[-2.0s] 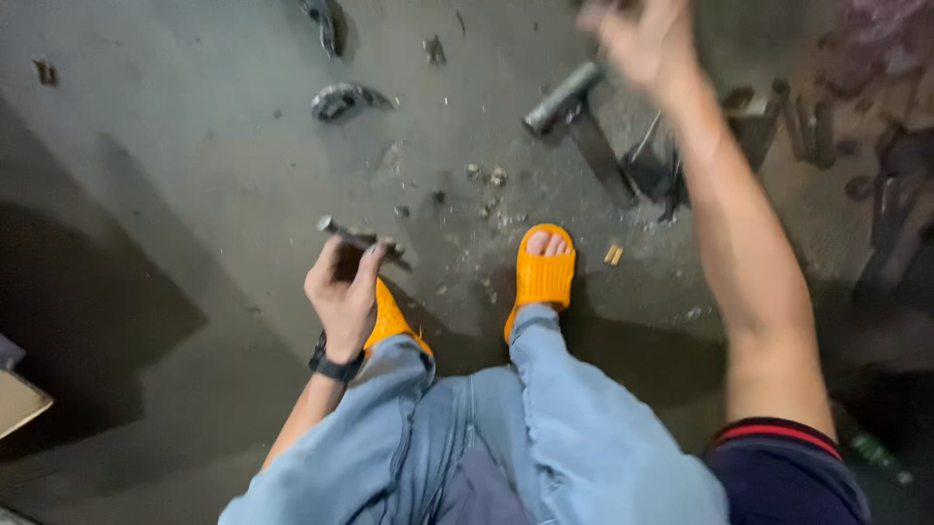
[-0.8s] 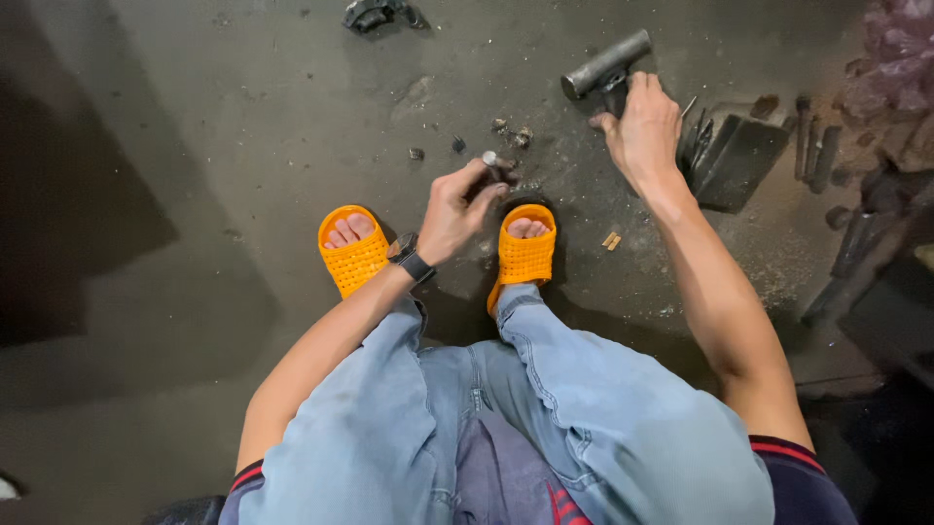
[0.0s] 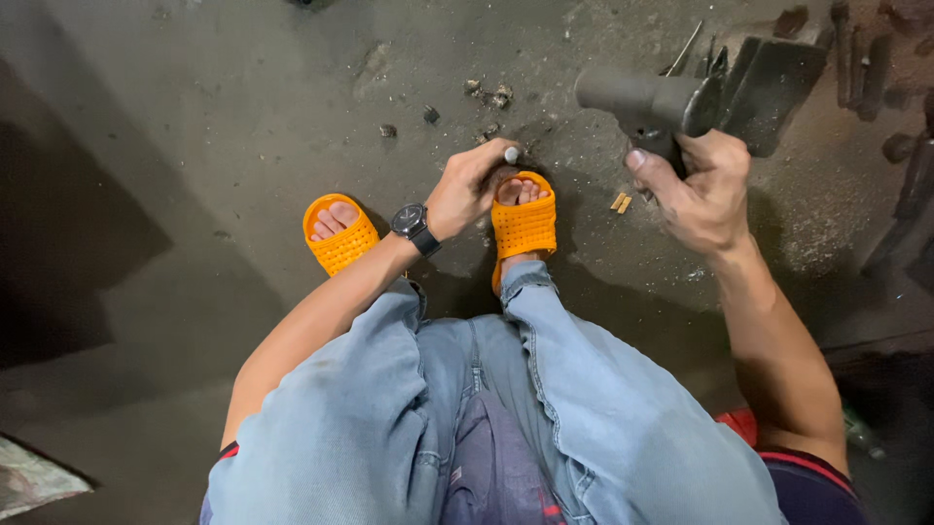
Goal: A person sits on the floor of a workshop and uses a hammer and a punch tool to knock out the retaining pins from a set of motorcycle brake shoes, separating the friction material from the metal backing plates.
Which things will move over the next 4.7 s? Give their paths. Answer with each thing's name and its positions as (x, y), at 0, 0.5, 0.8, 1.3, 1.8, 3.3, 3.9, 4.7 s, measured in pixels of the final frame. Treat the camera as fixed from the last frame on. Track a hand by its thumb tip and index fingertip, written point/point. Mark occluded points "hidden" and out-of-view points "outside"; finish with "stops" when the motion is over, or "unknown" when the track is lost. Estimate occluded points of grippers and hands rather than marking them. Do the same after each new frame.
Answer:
steel hammer with cylindrical head: (649, 124) (632, 149) (621, 172) (632, 205) (628, 191) (614, 169) (598, 222) (608, 149)
steel punch chisel: (509, 160) (516, 164) (533, 177) (523, 166) (520, 165) (517, 174) (538, 181) (514, 166)
left hand: (517, 171)/(518, 167) (519, 172)/(527, 170) (522, 183)/(536, 174) (512, 178)/(531, 164) (520, 176)/(533, 162) (510, 185)/(525, 174) (528, 192)/(540, 187) (492, 178)/(518, 158)
right hand: (638, 153)/(634, 152) (626, 177)/(624, 164) (628, 200)/(625, 186) (627, 232)/(624, 210) (627, 221)/(624, 207) (613, 209)/(617, 205) (608, 247)/(607, 226) (596, 199)/(602, 174)

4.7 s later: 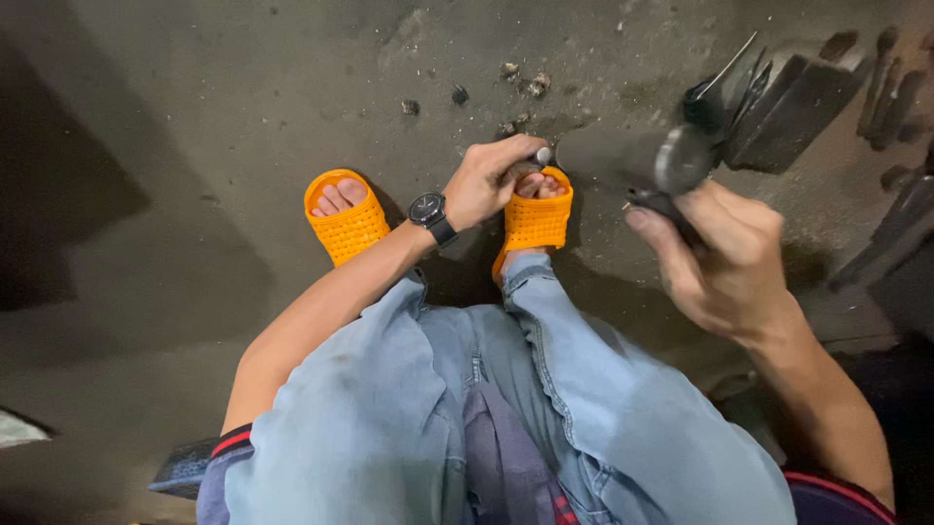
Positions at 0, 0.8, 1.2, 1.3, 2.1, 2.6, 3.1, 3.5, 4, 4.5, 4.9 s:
steel hammer with cylindrical head: (664, 178) (598, 168) (609, 177) (613, 170) (637, 170) (594, 180) (574, 154) (600, 172) (647, 175) (576, 175) (636, 146)
steel punch chisel: (539, 159) (535, 152) (531, 154) (536, 156) (512, 140) (532, 149) (519, 153) (497, 144) (528, 150) (542, 144) (536, 143)
left hand: (513, 167)/(546, 152) (521, 164)/(546, 151) (517, 167)/(547, 146) (520, 161)/(542, 144) (523, 159)/(525, 154) (520, 172)/(547, 161) (521, 171)/(536, 154) (503, 151)/(515, 139) (529, 160)/(545, 156) (535, 166)/(552, 154) (536, 160)/(553, 146)
right hand: (637, 223)/(647, 198) (594, 195)/(607, 196) (615, 210)/(610, 202) (621, 199)/(613, 195) (630, 204)/(632, 205) (603, 215)/(600, 188) (582, 192)/(578, 161) (591, 199)/(598, 196) (638, 209)/(659, 234) (606, 206)/(592, 164) (630, 189)/(630, 183)

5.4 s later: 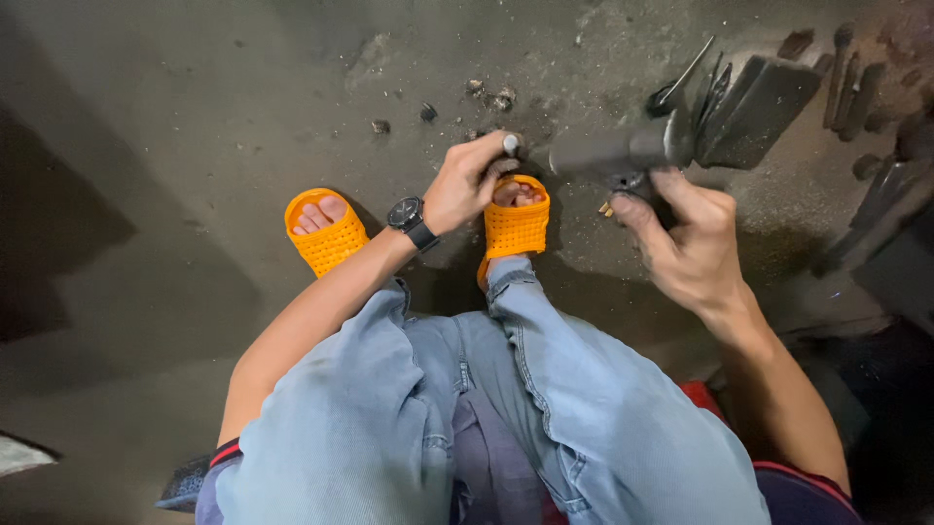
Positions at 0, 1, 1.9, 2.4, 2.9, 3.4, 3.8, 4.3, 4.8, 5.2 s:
steel hammer with cylindrical head: (628, 168) (623, 169) (630, 130) (667, 139) (656, 168) (645, 161) (641, 158) (630, 166) (630, 136) (634, 135)
steel punch chisel: (512, 147) (524, 153) (533, 156) (507, 128) (519, 145) (521, 153) (524, 156) (519, 165) (533, 160) (530, 155)
left hand: (510, 166)/(518, 155) (496, 177)/(525, 168) (510, 168)/(535, 163) (504, 154)/(522, 133) (522, 166)/(531, 154) (527, 165)/(536, 156) (523, 172)/(534, 161) (499, 184)/(538, 161) (519, 168)/(543, 166) (515, 168)/(532, 166)
right hand: (618, 200)/(624, 205) (609, 209)/(616, 179) (618, 179)/(641, 181) (653, 188)/(654, 170) (645, 205)/(647, 217) (640, 195)/(648, 199) (639, 196)/(641, 184) (614, 208)/(624, 185) (626, 185)/(637, 176) (618, 177)/(629, 169)

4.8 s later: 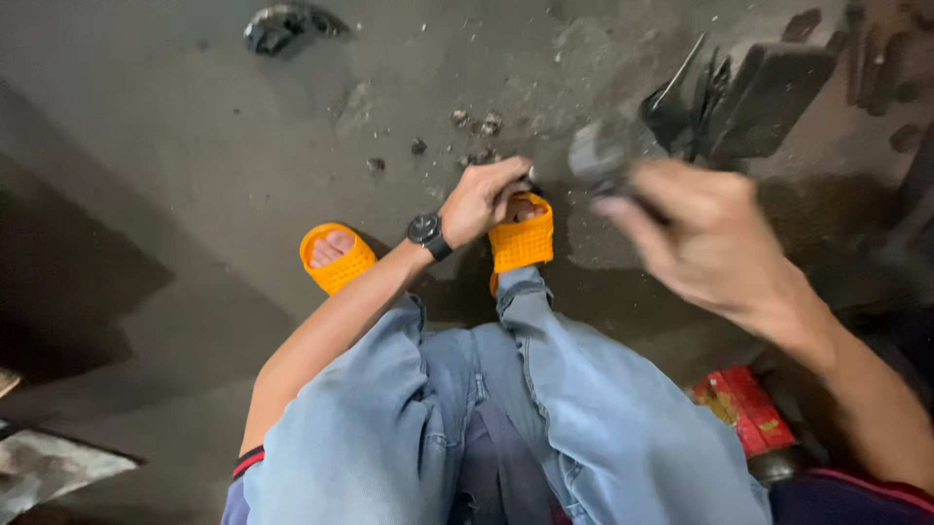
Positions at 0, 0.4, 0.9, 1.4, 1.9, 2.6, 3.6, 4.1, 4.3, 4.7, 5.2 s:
steel hammer with cylindrical head: (606, 163) (613, 157) (654, 154) (605, 171) (652, 140) (680, 136) (628, 188) (541, 175) (490, 186) (593, 65) (660, 181)
steel punch chisel: (525, 175) (524, 170) (524, 159) (511, 171) (546, 151) (548, 167) (443, 167) (476, 192) (473, 188) (398, 154) (382, 173)
left hand: (513, 184)/(536, 180) (510, 183)/(526, 181) (509, 181)/(527, 165) (506, 182)/(525, 171) (518, 175)/(547, 170) (513, 186)/(554, 175) (472, 180)/(472, 177) (482, 194)/(489, 188) (483, 195)/(487, 180) (398, 175)/(384, 169) (510, 192)/(511, 187)
right hand: (604, 214)/(617, 201) (600, 201)/(612, 191) (648, 200)/(652, 191) (610, 214)/(607, 168) (646, 182)/(649, 161) (669, 188)/(668, 168) (628, 222)/(622, 234) (537, 216)/(559, 221) (510, 210)/(514, 201) (597, 115)/(616, 62) (649, 217)/(693, 178)

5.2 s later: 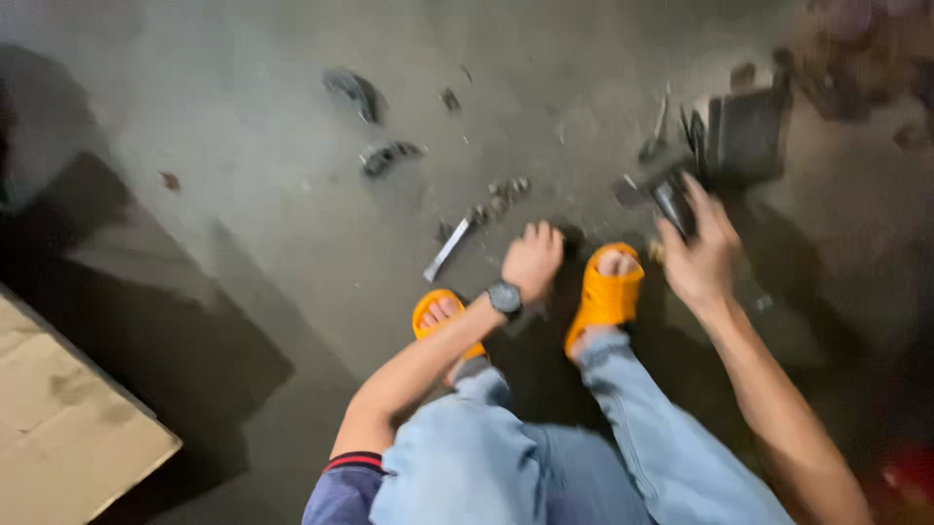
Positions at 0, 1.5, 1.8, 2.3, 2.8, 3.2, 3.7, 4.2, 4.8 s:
steel hammer with cylindrical head: (664, 197) (756, 284) (774, 269) (850, 185) (916, 150) (887, 149) (812, 215) (744, 235) (750, 289)
curved metal brake shoe: (562, 238) (319, 115) stops
curved metal brake shoe: hidden outside (660, 154) (676, 151) (681, 159) (683, 162) (659, 163) (313, 122) (275, 123)
left hand: (552, 253)/(553, 248) outside (737, 125)/(710, 135) (702, 175)/(709, 149) (719, 168)/(712, 157) (719, 174)/(712, 159) (685, 168)/(693, 155) (503, 102)/(472, 96) outside
right hand: (669, 229)/(688, 185) (748, 309)/(766, 299) (762, 294)/(782, 280) (847, 232)/(833, 246) (884, 201)/(864, 204) (868, 209)/(854, 212) (791, 250)/(779, 273) (738, 272)/(738, 291) (740, 319)/(730, 334)

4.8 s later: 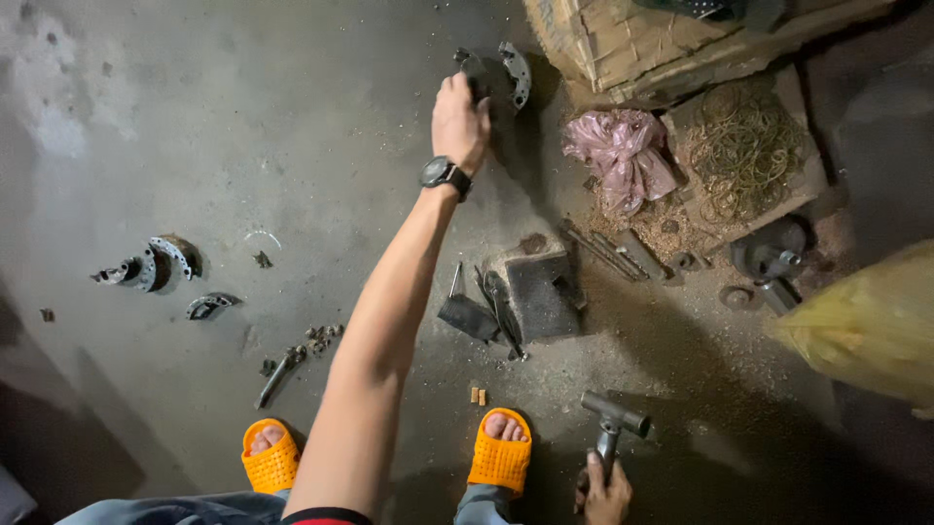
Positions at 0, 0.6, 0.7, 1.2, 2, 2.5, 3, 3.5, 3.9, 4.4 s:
steel hammer with cylindrical head: (611, 429) (589, 412) (585, 409) (597, 429) (595, 383) (573, 330) (636, 365) (596, 374) (592, 405) (464, 377)
curved metal brake shoe: (471, 76) (210, 260) (194, 277) (212, 294) stops
curved metal brake shoe: hidden (472, 82) (472, 82) (472, 80) (522, 310) (521, 302) (519, 306) (502, 319) (211, 278) (195, 262)
left hand: (485, 106)/(472, 93) (238, 271)/(212, 266) (264, 252)/(227, 245) (486, 107)/(470, 96) (522, 330)/(519, 310) (532, 325)/(520, 314) (527, 327)/(515, 315) (496, 343)/(490, 321) (236, 305)/(206, 310) (281, 375)/(257, 370)
right hand: (594, 463)/(588, 477) (575, 448)/(571, 463) (574, 446)/(570, 458) (582, 464)/(576, 479) (581, 426)/(577, 436) (562, 392)/(577, 385) (604, 407)/(609, 405) (580, 413)/(593, 417) (589, 446)/(611, 439) (489, 411)/(494, 393)

